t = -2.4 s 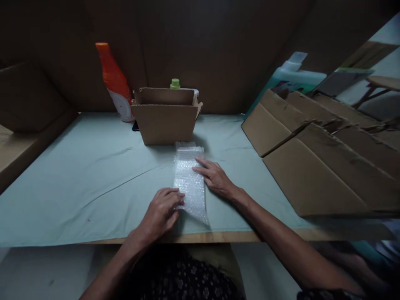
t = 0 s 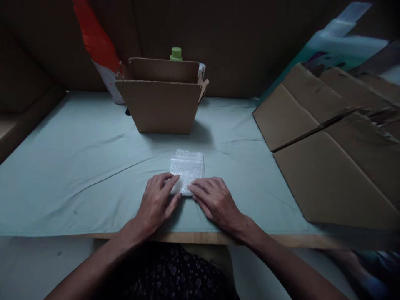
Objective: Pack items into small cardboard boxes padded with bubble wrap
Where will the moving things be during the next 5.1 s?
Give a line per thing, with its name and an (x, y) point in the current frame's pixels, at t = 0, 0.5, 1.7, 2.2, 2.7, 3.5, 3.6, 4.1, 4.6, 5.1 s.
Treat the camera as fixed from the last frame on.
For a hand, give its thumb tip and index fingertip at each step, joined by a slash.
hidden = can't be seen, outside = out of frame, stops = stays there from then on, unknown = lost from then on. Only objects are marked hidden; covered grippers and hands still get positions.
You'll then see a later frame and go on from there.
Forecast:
bubble wrap sheet: (189, 171) (189, 180) (267, 146) (199, 128) (206, 116) (214, 102) (263, 125) (293, 126) hidden hidden
narrow bubble wrap sheet: (187, 176) (189, 182) (267, 146) (199, 128) (206, 116) (214, 102) (263, 125) (293, 126) hidden hidden
small cardboard box with white carton: (162, 98) (162, 98) (164, 115) (157, 143) (158, 141) (171, 126) (211, 137) (265, 123) (268, 118) (278, 110)
left hand: (176, 191)/(181, 177) (177, 183)/(174, 169) (138, 127)/(146, 133) (119, 157)/(134, 157) (123, 151)/(137, 152) (155, 159)/(142, 138) (179, 163)/(172, 139) (240, 130)/(239, 109) (244, 147)/(250, 127) (226, 217)/(233, 197)
right hand: (196, 195)/(189, 190) (198, 193)/(193, 185) (269, 150)/(263, 140) (202, 132)/(214, 142) unknown

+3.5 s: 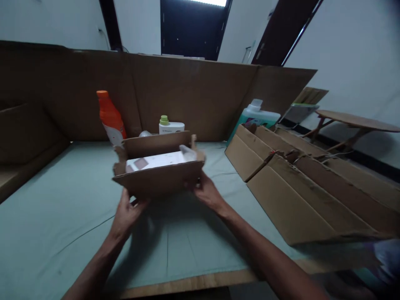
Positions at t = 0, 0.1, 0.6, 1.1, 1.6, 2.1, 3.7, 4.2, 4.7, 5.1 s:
bubble wrap sheet: (188, 153) (221, 167) (246, 163) hidden hidden hidden hidden hidden hidden hidden
narrow bubble wrap sheet: (188, 153) (221, 167) (246, 163) hidden hidden hidden hidden hidden hidden hidden
small cardboard box with white carton: (160, 169) (191, 175) (230, 161) (232, 157) (234, 152) stops
small cardboard box with printed pouches: (22, 133) (22, 133) (22, 133) (22, 133) (22, 133) (22, 133) (118, 187) (126, 184) (132, 182) (136, 180)
long bubble wrap strip: (145, 134) (145, 134) (145, 134) (145, 134) (145, 134) (145, 134) (145, 134) (147, 138) (196, 175) (196, 175)
left hand: (148, 199)/(137, 180) (168, 200)/(161, 180) (213, 168)/(209, 152) (219, 181)/(220, 165) (214, 251)/(217, 228) unknown
right hand: (185, 186)/(186, 171) (211, 192)/(212, 186) (231, 198)/(237, 183) (235, 196)/(237, 181) (220, 202)/(217, 193) (135, 208)/(127, 200) (165, 174)/(163, 181) (146, 141)/(146, 141) (199, 167)/(200, 170) (170, 197)/(167, 180)

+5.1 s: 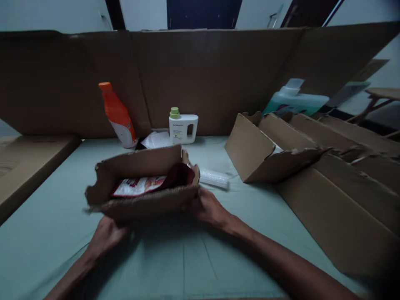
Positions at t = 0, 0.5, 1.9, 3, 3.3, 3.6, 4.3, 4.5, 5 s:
small cardboard box with printed pouches: (145, 188) (153, 155) stops
long bubble wrap strip: (214, 178) (209, 170) (191, 229) (158, 255) (159, 276) (160, 241) (153, 235) (151, 236) (152, 232)
left hand: (131, 217)/(128, 212) (136, 199)/(127, 182) (165, 260)/(177, 232) outside outside (134, 271)/(138, 256) (133, 270)/(135, 245) (136, 282)/(136, 254) (128, 260)/(119, 238)
right hand: (185, 205)/(181, 185) (207, 177)/(207, 163) (203, 198)/(202, 199) (163, 216)/(154, 211) (157, 261)/(146, 251) (177, 258)/(165, 251) (159, 281)/(151, 267) (158, 273)/(149, 267) (155, 258)/(148, 250)

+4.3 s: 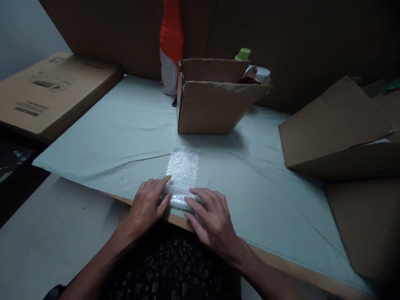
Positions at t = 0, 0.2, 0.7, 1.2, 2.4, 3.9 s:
small cardboard box with printed pouches: (214, 98) (214, 98) (214, 98) (214, 98) (209, 150) (221, 157)
long bubble wrap strip: (182, 179) (181, 179) (182, 177) (199, 193) (196, 155) (221, 164)
left hand: (167, 194)/(171, 178) (171, 201)/(175, 184) (167, 185)/(160, 169) (189, 182)/(179, 155) (164, 170)/(182, 168) (191, 174)/(181, 154)
right hand: (190, 208)/(186, 197) (188, 203)/(182, 196) (188, 193)/(182, 185) (206, 192)/(201, 189) (213, 157)/(216, 163) (257, 195)/(257, 181)

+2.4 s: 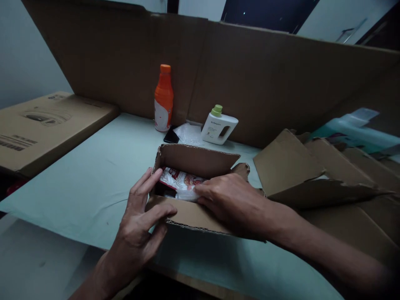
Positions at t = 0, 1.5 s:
long bubble wrap strip: (188, 193) (210, 200)
left hand: (158, 213)/(177, 211) (183, 213)/(173, 190)
right hand: (203, 195)/(206, 202) (243, 232)/(241, 216)

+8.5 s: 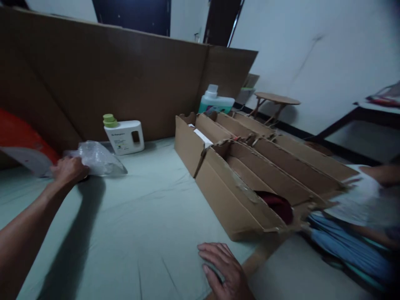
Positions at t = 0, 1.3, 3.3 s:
long bubble wrap strip: hidden (230, 171) (135, 232)
left hand: (89, 163)/(80, 166) (167, 279)/(170, 259) (148, 242)/(134, 217)
right hand: (208, 261)/(197, 256) (235, 190)/(233, 193) (193, 134)/(190, 132)

